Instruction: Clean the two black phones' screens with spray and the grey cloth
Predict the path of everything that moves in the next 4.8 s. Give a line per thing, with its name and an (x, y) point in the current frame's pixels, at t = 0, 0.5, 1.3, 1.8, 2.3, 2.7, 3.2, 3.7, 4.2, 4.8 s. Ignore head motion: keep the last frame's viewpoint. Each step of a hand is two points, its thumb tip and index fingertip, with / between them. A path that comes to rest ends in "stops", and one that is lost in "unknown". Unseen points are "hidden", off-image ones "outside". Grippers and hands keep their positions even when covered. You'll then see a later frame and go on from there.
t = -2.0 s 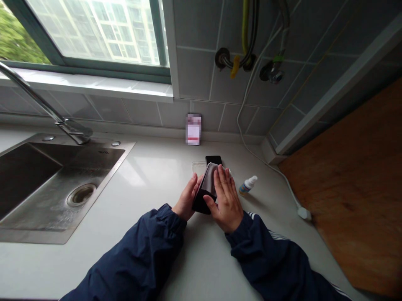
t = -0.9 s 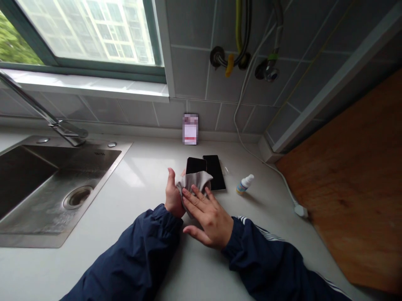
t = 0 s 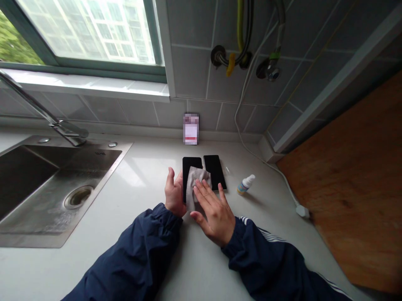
black smartphone: (193, 180) (205, 192) (197, 185) (188, 181) (200, 188) (204, 193) (204, 195) (198, 187) (189, 181) (195, 181)
grey cleaning cloth: (198, 186) (211, 180) (196, 190) (193, 192) (201, 183) (207, 183) (209, 182) (201, 187) (193, 191) (196, 190)
left hand: (173, 167)/(195, 162) (193, 173)/(211, 169) (174, 168)/(200, 168) (165, 166)/(193, 161) (180, 171)/(204, 167) (188, 172)/(209, 170) (191, 174)/(210, 170) (174, 171)/(201, 172) (163, 166)/(192, 161) (168, 168)/(193, 162)
right hand: (190, 214)/(192, 187) (202, 204)/(214, 172) (184, 233)/(183, 198) (188, 222)/(185, 198) (189, 217)/(197, 182) (195, 206)/(203, 175) (194, 210)/(204, 178) (183, 238)/(185, 194) (178, 255)/(179, 203) (182, 231)/(184, 196)

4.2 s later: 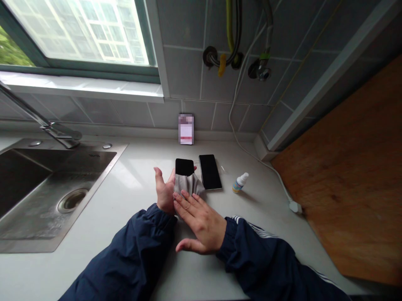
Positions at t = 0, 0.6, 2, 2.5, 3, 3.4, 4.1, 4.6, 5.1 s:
black smartphone: (184, 181) (190, 180) (187, 182) (195, 189) (198, 191) (190, 182) (195, 189) (197, 193) (186, 182)
grey cleaning cloth: (188, 191) (190, 189) (190, 188) (205, 179) (201, 181) (193, 189) (198, 181) (201, 182) (189, 191)
left hand: (157, 166)/(187, 160) (162, 168)/(187, 162) (170, 165)/(186, 162) (183, 169)/(200, 167) (183, 170)/(199, 168) (171, 166)/(188, 164) (180, 169)/(198, 168) (184, 170)/(204, 169) (164, 166)/(190, 165)
right hand: (173, 254)/(173, 202) (176, 230)/(178, 195) (177, 229)/(178, 196) (194, 197)/(203, 171) (187, 213)/(192, 180) (177, 231)/(177, 198) (186, 216)/(192, 180) (189, 212)/(193, 178) (176, 239)/(175, 203)

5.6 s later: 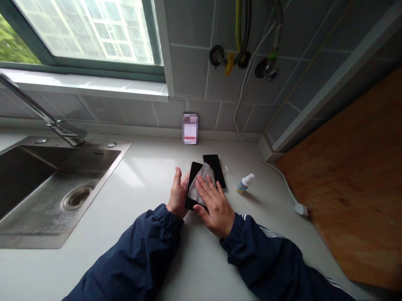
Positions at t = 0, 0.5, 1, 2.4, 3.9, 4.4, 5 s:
black smartphone: (197, 186) (194, 185) (189, 182) (202, 193) (202, 190) (201, 193) (195, 188)
grey cleaning cloth: (202, 183) (199, 184) (192, 191) (211, 181) (204, 182) (209, 180) (207, 179)
left hand: (180, 166)/(202, 165) (178, 166)/(198, 163) (170, 166)/(194, 164) (191, 172)/(206, 169) (184, 169)/(209, 170) (184, 169)/(206, 165) (176, 168)/(201, 165)
right hand: (194, 207)/(195, 181) (192, 213)/(191, 188) (183, 234)/(180, 204) (216, 187)/(213, 169) (192, 211)/(192, 185) (209, 190)/(209, 169) (208, 196)/(202, 181)

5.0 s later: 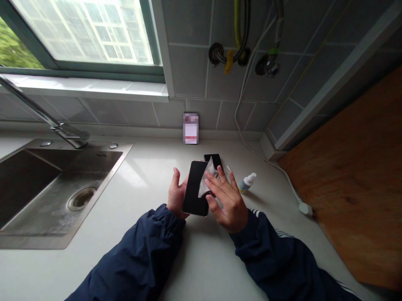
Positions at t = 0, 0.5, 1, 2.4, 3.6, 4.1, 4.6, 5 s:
black smartphone: (197, 188) (200, 189) (205, 198) (200, 195) (203, 198) (203, 202) (199, 189) (196, 187)
grey cleaning cloth: (209, 179) (202, 184) (209, 181) (203, 183) (205, 185) (207, 182) (197, 192) (198, 194)
left hand: (178, 168)/(202, 165) (180, 169)/(202, 165) (192, 173)/(210, 170) (182, 168)/(205, 167) (188, 171)/(211, 171) (193, 172)/(207, 167) (178, 167)/(203, 166) (175, 166)/(202, 166)
right hand: (210, 196)/(203, 181) (192, 220)/(190, 193) (201, 199)/(203, 173) (189, 223)/(188, 191) (197, 210)/(197, 180) (203, 201)/(206, 173) (190, 231)/(186, 198) (194, 231)/(186, 210)

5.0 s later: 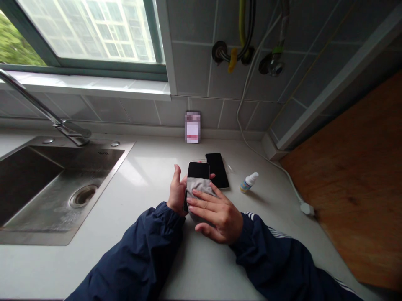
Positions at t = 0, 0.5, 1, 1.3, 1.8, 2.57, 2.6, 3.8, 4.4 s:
black smartphone: (198, 186) (201, 195) (196, 187) (195, 185) (202, 193) (197, 186) (197, 186) (192, 185) (203, 196)
grey cleaning cloth: (200, 192) (209, 181) (203, 192) (201, 191) (212, 178) (202, 190) (203, 190) (196, 195) (206, 184)
left hand: (177, 165)/(204, 165) (189, 168)/(214, 169) (179, 163)/(203, 162) (177, 163)/(203, 163) (189, 168)/(215, 170) (179, 165)/(206, 167) (179, 165)/(206, 167) (172, 167)/(197, 165) (190, 171)/(207, 170)
right hand: (196, 229)/(188, 208) (210, 194)/(205, 176) (196, 226)/(191, 203) (194, 223)/(188, 206) (211, 190)/(209, 170) (197, 213)/(191, 201) (198, 211)/(192, 198) (189, 224)/(184, 200) (195, 213)/(196, 183)

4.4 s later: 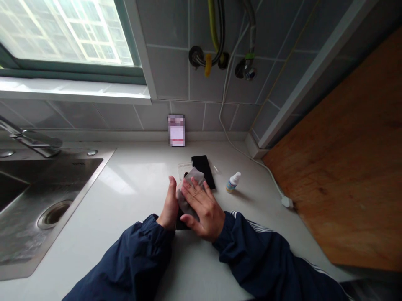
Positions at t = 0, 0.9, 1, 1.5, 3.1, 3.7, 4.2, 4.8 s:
black smartphone: (189, 201) (189, 205) (188, 201) (190, 204) (177, 184) (183, 175) stops
grey cleaning cloth: (190, 188) (192, 192) (189, 196) (194, 188) (195, 216) (200, 217) stops
left hand: (174, 176)/(192, 173) (177, 176)/(198, 178) (171, 174)/(195, 177) (177, 176)/(198, 177) (169, 163)/(182, 168) (176, 154)/(180, 161) (183, 149)/(177, 151) (171, 152)/(175, 154)
right hand: (180, 219)/(180, 188) (182, 214)/(179, 191) (177, 228)/(174, 203) (189, 200)/(184, 186) (195, 198)/(200, 208) (198, 190)/(204, 203) (197, 190)/(198, 202) (199, 188)/(198, 201)

